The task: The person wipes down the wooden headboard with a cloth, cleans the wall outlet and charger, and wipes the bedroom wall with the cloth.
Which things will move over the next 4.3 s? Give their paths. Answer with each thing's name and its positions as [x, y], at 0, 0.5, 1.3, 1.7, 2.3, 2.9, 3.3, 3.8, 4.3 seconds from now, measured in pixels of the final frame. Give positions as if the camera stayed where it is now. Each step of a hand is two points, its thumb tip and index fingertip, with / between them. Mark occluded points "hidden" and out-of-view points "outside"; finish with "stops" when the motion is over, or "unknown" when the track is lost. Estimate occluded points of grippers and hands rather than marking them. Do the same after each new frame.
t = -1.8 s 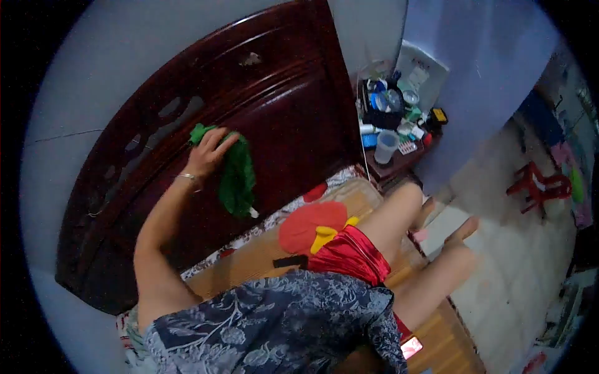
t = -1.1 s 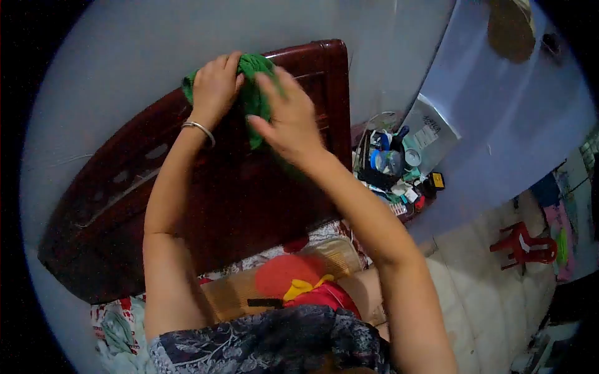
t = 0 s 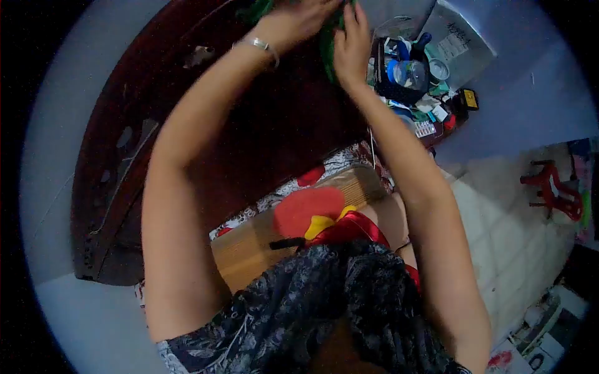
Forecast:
green cloth: [323, 28] [329, 109] [349, 112] [356, 135] [350, 62] [335, 60] [331, 56] [330, 61] [323, 52]
left hand: [326, 12]/outside [339, 124]/[347, 108] [339, 125]/[352, 114] [357, 150]/[365, 139] [319, 54]/[333, 41] [301, 48]/[304, 35] [297, 48]/[305, 36] [289, 43]/[298, 31] [293, 53]/[307, 37]
right hand: [335, 26]/[342, 4] [341, 139]/[348, 120] [347, 149]/[358, 128] [352, 144]/[361, 140] [344, 82]/[354, 78] [344, 96]/[346, 82] [345, 94]/[343, 80] [349, 101]/[348, 84] [344, 104]/[343, 88]

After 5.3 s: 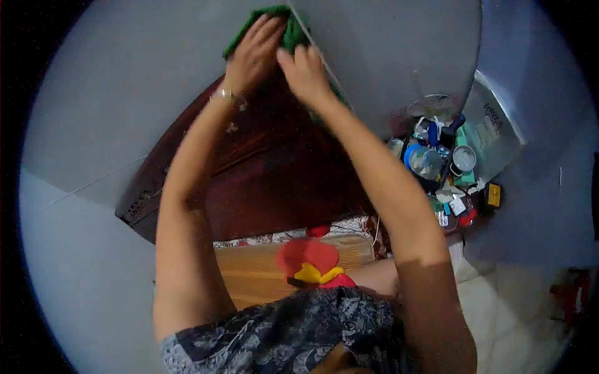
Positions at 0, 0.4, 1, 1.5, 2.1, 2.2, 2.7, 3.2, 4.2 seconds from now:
green cloth: [284, 30] [314, 81] [340, 117] [371, 160] [357, 135] [353, 111] [363, 135] [376, 144] [303, 194]
left hand: [276, 46]/[283, 27] [300, 71]/[308, 52] [354, 157]/[349, 152] [369, 188]/[362, 183] [345, 132]/[342, 128] [332, 113]/[326, 109] [358, 147]/[354, 143] [371, 166]/[367, 163] [290, 206]/[293, 186]
right hand: [276, 62]/[289, 51] [311, 103]/[329, 93] [363, 164]/[360, 164] [372, 185]/[366, 179] [354, 141]/[349, 136] [341, 123]/[338, 120] [352, 149]/[350, 144] [358, 165]/[364, 156] [307, 191]/[317, 168]

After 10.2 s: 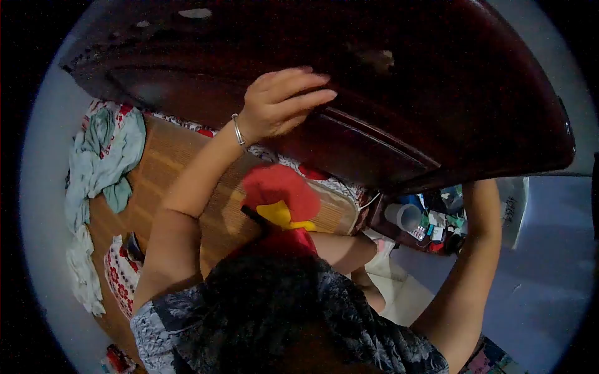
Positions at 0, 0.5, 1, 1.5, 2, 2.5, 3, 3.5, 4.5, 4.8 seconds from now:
green cloth: hidden hidden hidden [530, 219] [394, 187] [334, 174] [391, 207] [349, 178] [336, 172] [333, 170]
left hand: [311, 104]/[331, 97] [312, 109]/[333, 99] [301, 110]/[332, 99] [297, 109]/[325, 99] [298, 109]/[319, 101] [299, 109]/[320, 98] [295, 112]/[324, 100] [297, 110]/[319, 102] [308, 129]/[317, 109] [311, 113]/[320, 101]

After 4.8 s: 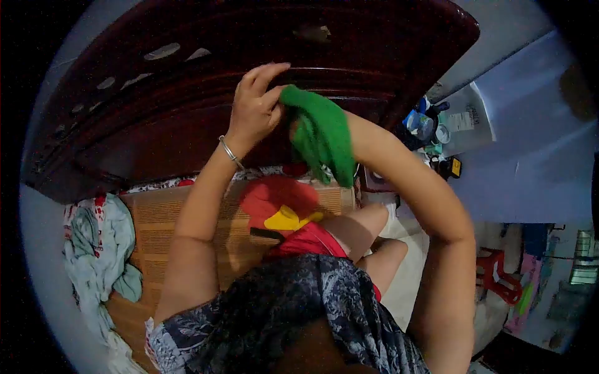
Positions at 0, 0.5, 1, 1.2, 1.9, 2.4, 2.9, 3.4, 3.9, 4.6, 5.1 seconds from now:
green cloth: [321, 131] [292, 129] [274, 97] [262, 122] [213, 126] [171, 151] [138, 123] [128, 161] [117, 167] [91, 174] [154, 141]
left hand: [283, 101]/[286, 87] [283, 99]/[287, 89] [274, 92]/[264, 82] [308, 109]/[313, 90] [239, 110]/[240, 95] [151, 125]/[150, 113] [148, 126]/[144, 117] [114, 137]/[111, 132] [102, 147]/[101, 139] [101, 150]/[97, 141] [183, 119]/[181, 104]
right hand: [306, 139]/[296, 133] [342, 108]/[330, 88] [339, 104]/[332, 87] [338, 104]/[331, 88] [340, 103]/[331, 86] [333, 98]/[325, 83] [181, 126]/[158, 113] [177, 127]/[157, 109] [177, 130]/[156, 112] [172, 132]/[154, 110] [204, 131]/[187, 109]

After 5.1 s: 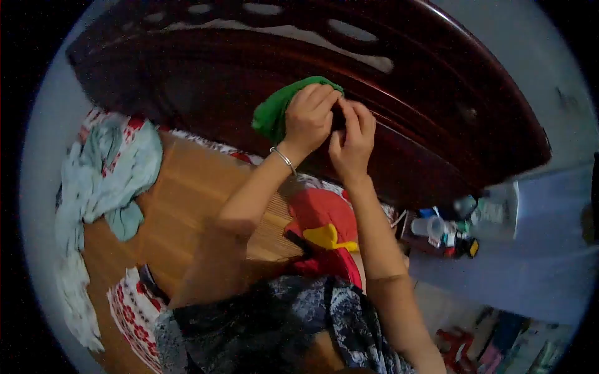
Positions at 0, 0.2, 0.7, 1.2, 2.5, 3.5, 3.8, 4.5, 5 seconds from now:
green cloth: [281, 106] [323, 120] [360, 121] [361, 141] hidden hidden hidden [456, 110] hidden
dark maroon pouch: hidden hidden hidden hidden [507, 88] [413, 103] [448, 91] hidden hidden
white packet with blue label: hidden hidden hidden hidden [339, 109] [339, 109] [339, 109] [299, 100] [285, 97]
left hand: [325, 106]/[335, 92] [374, 127]/[390, 116] [404, 131]/[418, 124] [405, 144]/[415, 144] [541, 146]/[542, 139] [527, 159]/[529, 151] [529, 161]/[531, 152] [511, 114]/[508, 102] [508, 137]/[508, 128]
right hand: [342, 131]/[343, 103] [396, 160]/[401, 147] [410, 156]/[413, 146] [436, 186]/[441, 177] [496, 151]/[485, 139] [413, 130]/[402, 124] [427, 126]/[416, 120] [331, 121]/[317, 118] [322, 104]/[308, 93]

